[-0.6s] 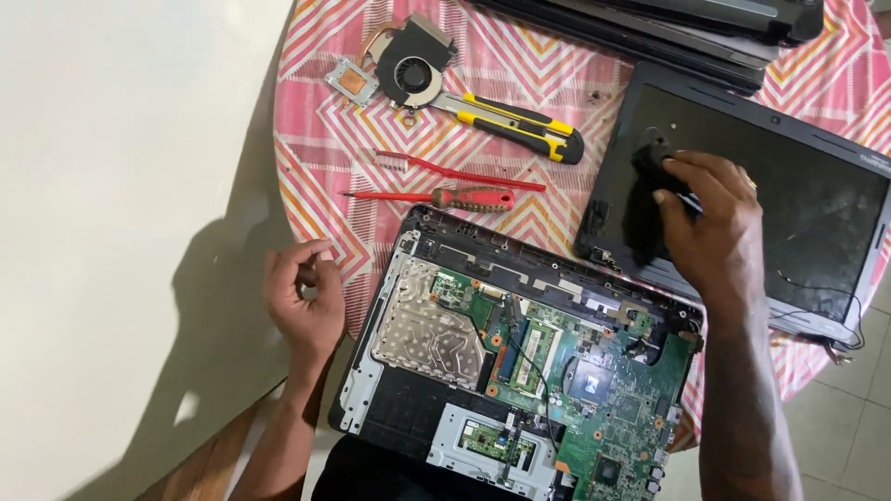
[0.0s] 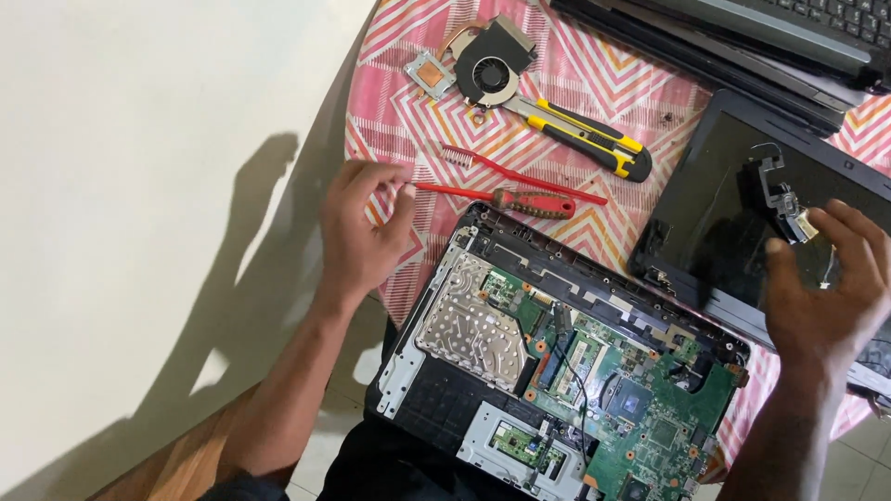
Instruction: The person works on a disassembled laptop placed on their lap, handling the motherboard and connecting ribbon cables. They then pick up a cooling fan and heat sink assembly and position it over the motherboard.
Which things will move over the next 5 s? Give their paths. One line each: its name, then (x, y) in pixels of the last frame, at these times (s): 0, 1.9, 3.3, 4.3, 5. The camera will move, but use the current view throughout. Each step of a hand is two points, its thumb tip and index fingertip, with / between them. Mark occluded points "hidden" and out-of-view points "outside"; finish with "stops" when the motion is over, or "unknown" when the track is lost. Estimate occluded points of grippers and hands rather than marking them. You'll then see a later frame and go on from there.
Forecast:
cooling fan and heat sink assembly: (480, 70) (465, 332) (467, 392) (480, 354) (482, 358)
left hand: (410, 187)/(413, 173) (443, 404)/(440, 272) (433, 437)/(432, 321) (472, 387)/(493, 305) (485, 394)/(479, 302)
right hand: (782, 250)/(813, 220) (829, 435)/(815, 460) (492, 471)/(529, 440) (502, 447)/(512, 429) (519, 439)/(528, 421)

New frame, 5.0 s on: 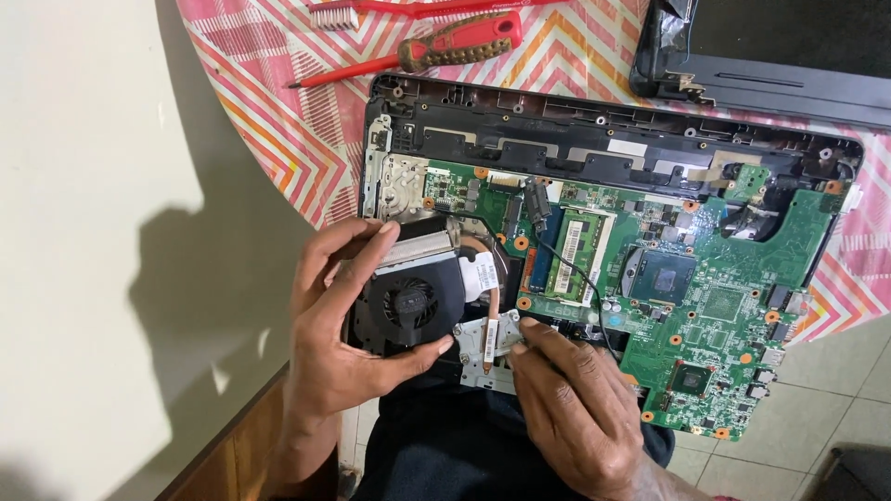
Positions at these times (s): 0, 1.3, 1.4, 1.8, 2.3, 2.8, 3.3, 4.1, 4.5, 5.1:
cooling fan and heat sink assembly: (429, 295) (408, 302) (396, 303) (400, 305) (415, 294) (404, 311) (420, 358) (380, 341) (385, 373) (409, 274)
left hand: (448, 336)/(389, 232) (432, 344)/(359, 236) (426, 331)/(346, 234) (401, 339)/(361, 241) (410, 329)/(378, 227) (426, 349)/(366, 243) (360, 408)/(363, 302) (311, 372)/(306, 293) (320, 330)/(306, 321) (318, 297)/(314, 248)
right hand: (511, 371)/(515, 350) (479, 424)/(493, 436) (460, 443)/(468, 430) (470, 407)/(467, 378) (474, 394)/(472, 358) (489, 383)/(481, 373) (431, 404)/(485, 349) (401, 396)/(426, 310) (408, 443)/(433, 336) (449, 366)/(493, 274)

